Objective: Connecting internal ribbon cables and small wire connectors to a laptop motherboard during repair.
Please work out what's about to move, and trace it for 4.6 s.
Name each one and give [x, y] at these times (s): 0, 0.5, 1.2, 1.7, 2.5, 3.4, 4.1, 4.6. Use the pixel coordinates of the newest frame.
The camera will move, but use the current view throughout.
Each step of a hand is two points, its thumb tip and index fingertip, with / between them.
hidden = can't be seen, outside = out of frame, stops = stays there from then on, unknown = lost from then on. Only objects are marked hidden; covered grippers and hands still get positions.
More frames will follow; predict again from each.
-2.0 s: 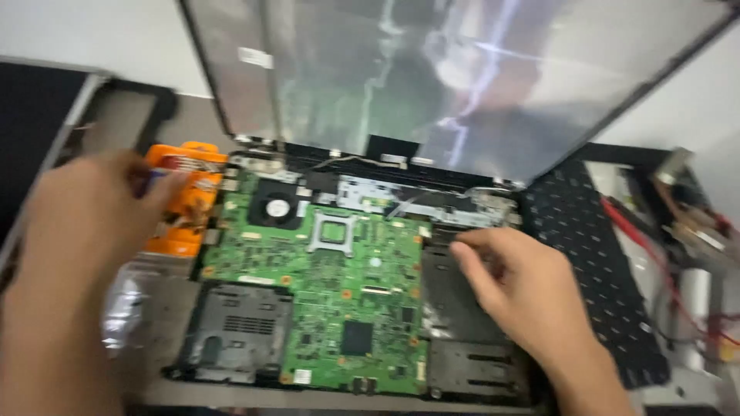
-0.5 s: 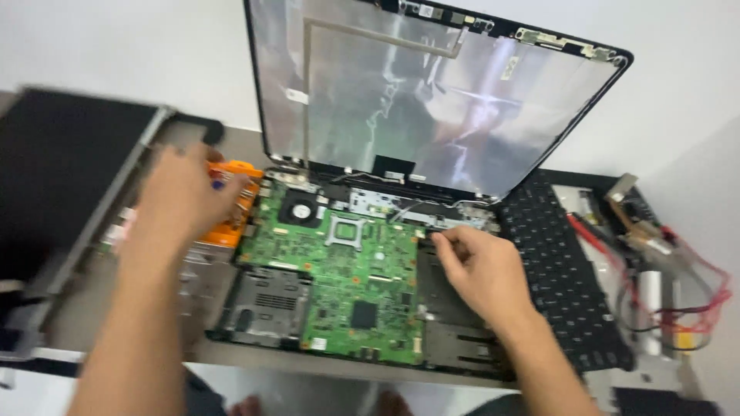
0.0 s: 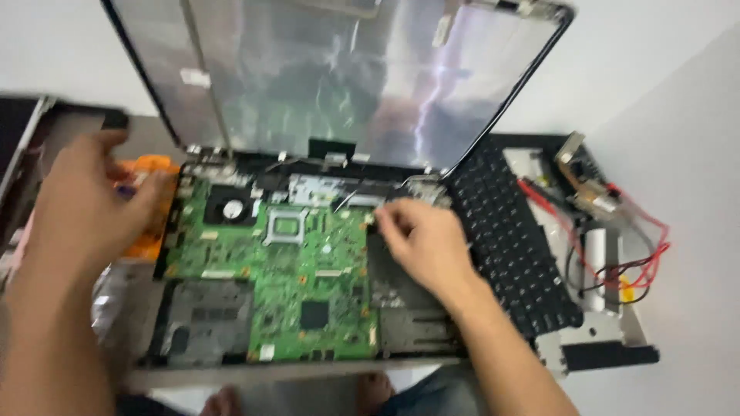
left hand: [162, 175]/[118, 135] [130, 164]/[118, 152] [305, 225]/[307, 209] [332, 270]/[336, 249] [337, 277]/[331, 273] [340, 284]/[348, 251] stops
right hand: [379, 214]/[379, 223] [365, 226]/[372, 234] [380, 226]/[383, 221] [375, 222]/[372, 219] [376, 218]/[375, 218] [371, 211]/[371, 216] [325, 196]/[320, 194] [310, 196]/[304, 199]

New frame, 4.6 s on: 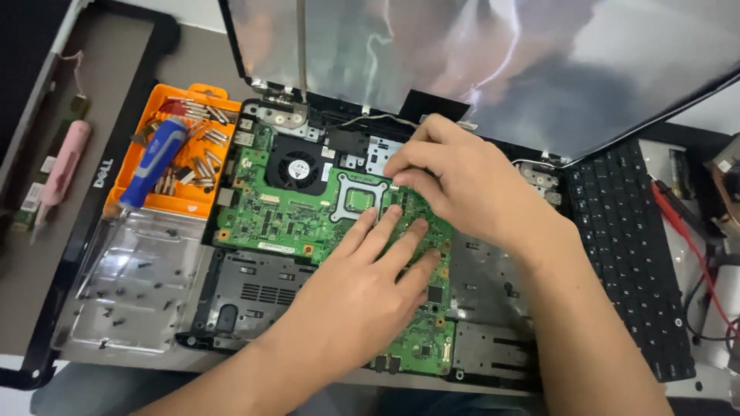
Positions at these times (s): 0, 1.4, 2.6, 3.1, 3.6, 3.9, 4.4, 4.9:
left hand: [426, 294]/[436, 254] [182, 142]/[137, 133] [169, 131]/[161, 132] [260, 126]/[250, 113] [357, 177]/[365, 175] [364, 175]/[373, 178] [373, 174]/[383, 182] [368, 174]/[372, 186]
right hand: [403, 178]/[393, 179] [398, 201]/[399, 194] [443, 188]/[443, 170] [420, 184]/[396, 172] [434, 178]/[407, 173] [432, 177]/[406, 171] [422, 182]/[421, 172] [433, 202]/[431, 194]

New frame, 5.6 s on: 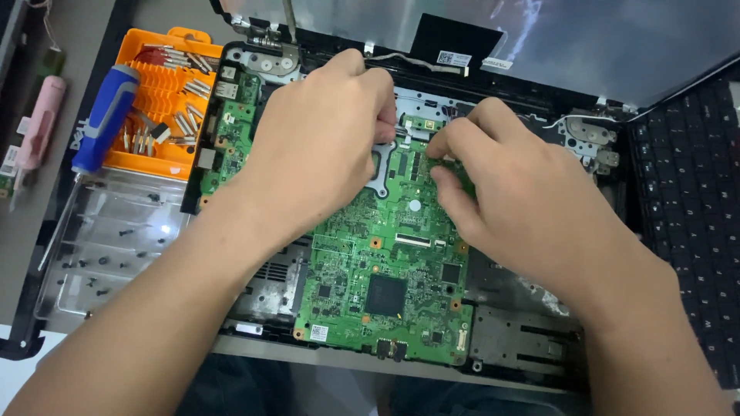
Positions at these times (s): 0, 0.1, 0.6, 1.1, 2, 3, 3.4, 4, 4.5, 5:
left hand: [353, 133]/[380, 129] [350, 134]/[379, 134] [367, 123]/[375, 136] [370, 124]/[378, 135] [375, 132]/[374, 154] [342, 126]/[371, 133] [372, 120]/[371, 131] [373, 128]/[370, 135] [345, 122]/[374, 130] [338, 130]/[375, 132]
right hand: [442, 172]/[443, 157] [441, 173]/[442, 159] [440, 172]/[443, 158] [446, 145]/[443, 150] [416, 157]/[416, 151] [418, 162]/[415, 154] stops

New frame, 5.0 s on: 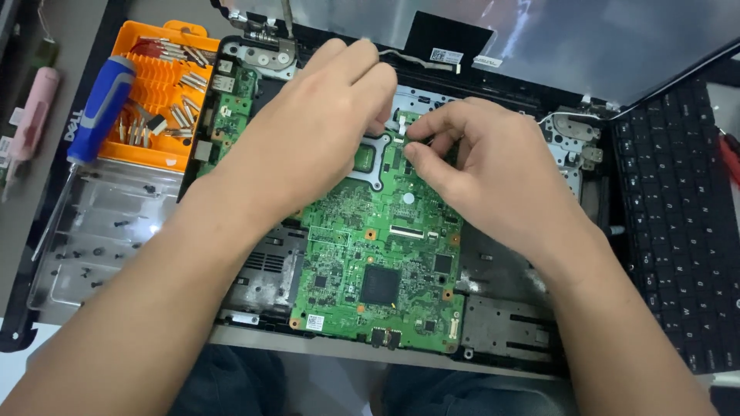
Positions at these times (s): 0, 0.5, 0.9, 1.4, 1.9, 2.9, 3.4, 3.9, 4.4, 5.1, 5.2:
left hand: [332, 121]/[369, 123] [353, 111]/[360, 115] [364, 106]/[361, 113] [363, 104]/[365, 115] [373, 112]/[368, 127] [372, 113]/[366, 122] [373, 117]/[362, 131] [357, 110]/[362, 127] [358, 110]/[362, 127] [346, 112]/[359, 120] [332, 116]/[358, 120]

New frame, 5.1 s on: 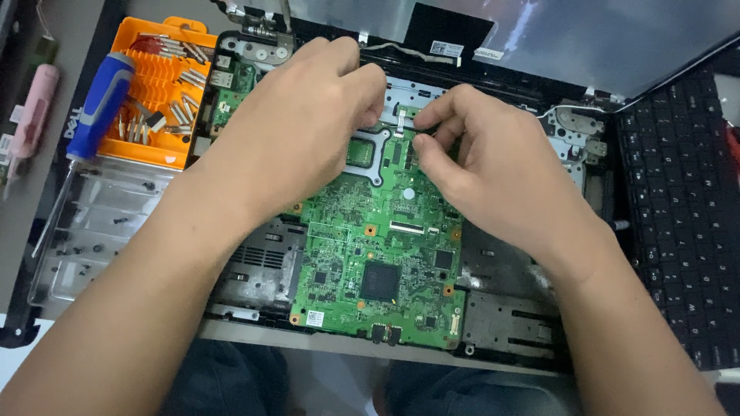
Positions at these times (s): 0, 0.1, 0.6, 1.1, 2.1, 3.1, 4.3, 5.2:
left hand: [345, 107]/[358, 115] [331, 112]/[356, 115] [339, 101]/[357, 115] [335, 99]/[355, 116] [336, 103]/[353, 114] [346, 102]/[350, 109] [328, 95]/[353, 105] [359, 107]/[365, 109]
right hand: [418, 145]/[416, 134] [420, 144]/[417, 135] [419, 155]/[405, 142] [425, 151]/[409, 143] [438, 154]/[427, 138] [433, 156]/[423, 139] stops

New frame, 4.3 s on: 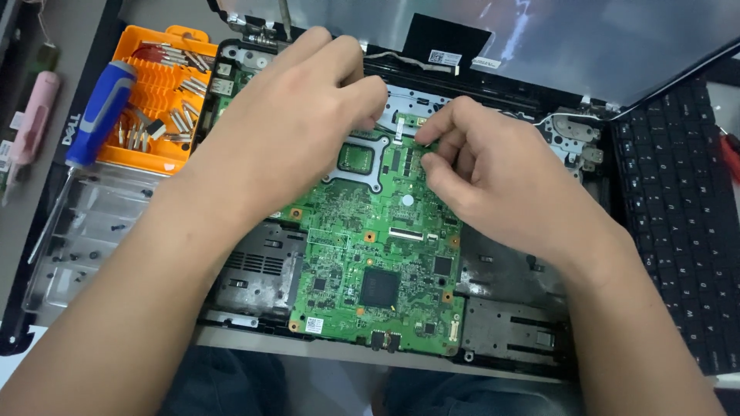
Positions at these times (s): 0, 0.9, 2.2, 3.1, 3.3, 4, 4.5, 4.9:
left hand: [326, 105]/[351, 116] [357, 118]/[363, 120] [365, 118]/[340, 129] [363, 117]/[331, 138] [361, 106]/[335, 126] [366, 121]/[338, 132] [337, 146]/[349, 145] [349, 118]/[324, 124]
right hand: [429, 167]/[421, 151] [429, 166]/[421, 153] [427, 165]/[421, 154] [426, 168]/[418, 153] [427, 166]/[419, 151] [427, 167]/[419, 153] [427, 167]/[419, 154] [419, 167]/[400, 130]

